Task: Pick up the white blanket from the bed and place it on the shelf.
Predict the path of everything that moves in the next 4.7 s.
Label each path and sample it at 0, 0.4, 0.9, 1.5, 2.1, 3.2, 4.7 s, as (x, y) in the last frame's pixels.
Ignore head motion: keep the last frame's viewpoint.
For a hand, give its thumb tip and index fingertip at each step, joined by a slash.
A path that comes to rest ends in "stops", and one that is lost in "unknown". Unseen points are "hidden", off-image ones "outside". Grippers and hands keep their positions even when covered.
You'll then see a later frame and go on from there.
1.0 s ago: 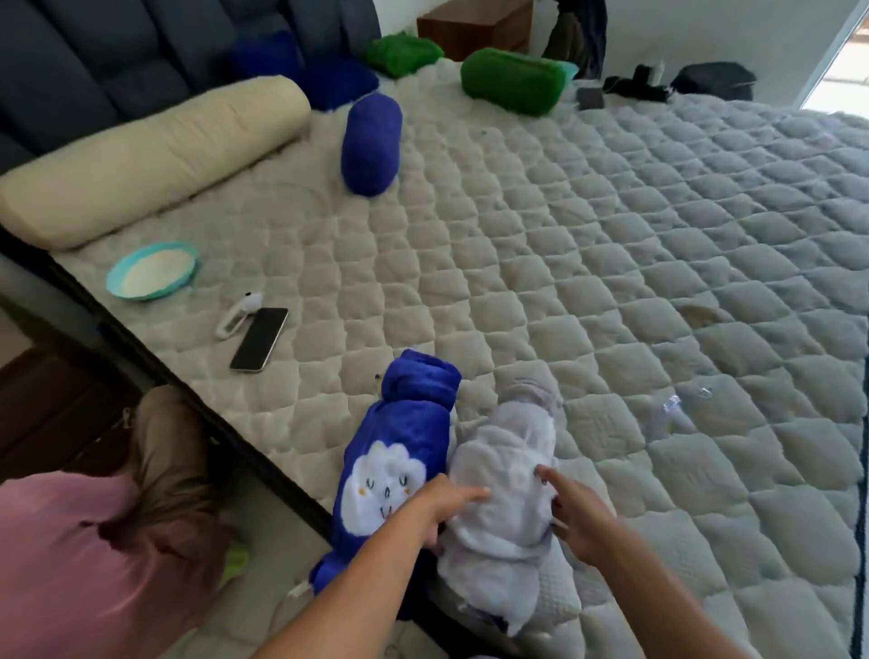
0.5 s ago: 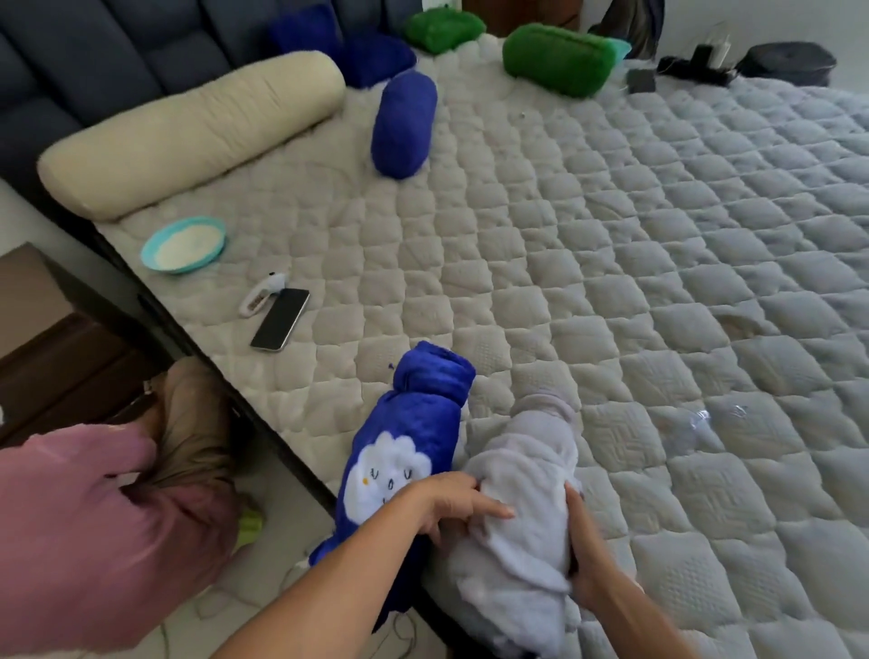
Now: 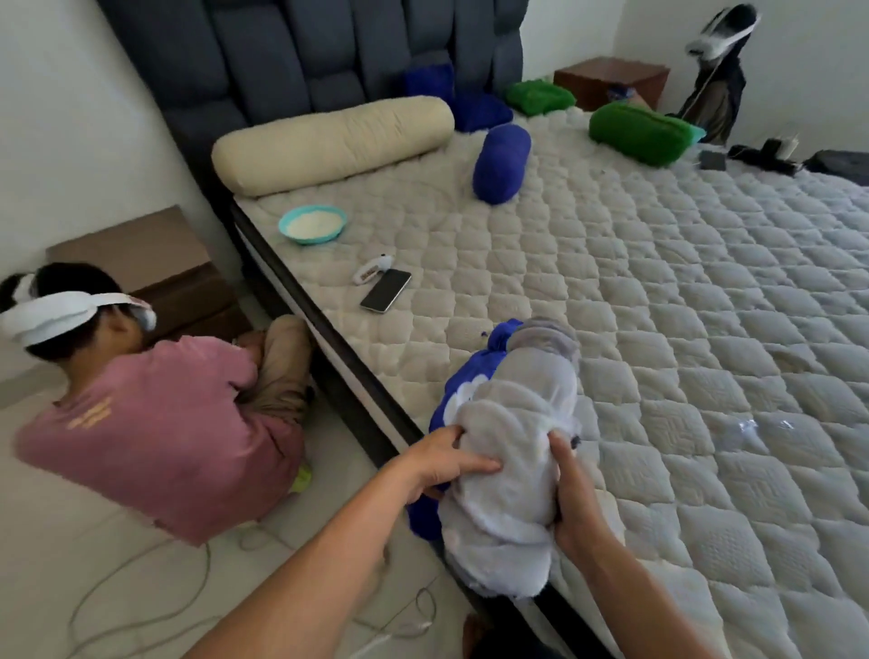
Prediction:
rolled white blanket: (508, 459) (67, 635) outside outside outside hidden hidden
left hand: (507, 465)/(483, 434) outside/(104, 595) outside outside unknown
right hand: (546, 428)/(526, 431) (103, 632)/(149, 536) outside outside outside outside (103, 502)/(90, 510)

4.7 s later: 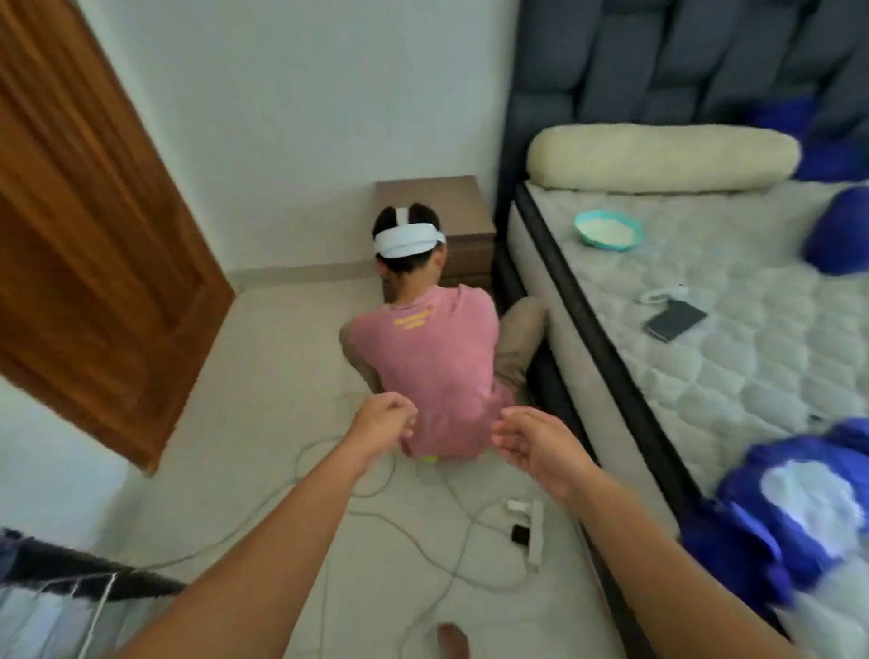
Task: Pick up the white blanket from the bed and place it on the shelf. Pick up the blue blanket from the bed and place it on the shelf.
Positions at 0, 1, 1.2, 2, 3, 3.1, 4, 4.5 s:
rolled blue blanket with cloud face: (801, 514) (834, 476) (832, 474) (635, 569) outside outside outside outside
left hand: (412, 416)/(418, 419) (807, 484)/(739, 495) (802, 494)/(751, 498) (559, 572)/(531, 545) outside outside outside outside
right hand: (502, 417)/(499, 420) (825, 470)/(821, 483) (809, 468)/(800, 480) (562, 460)/(538, 455) outside outside outside outside

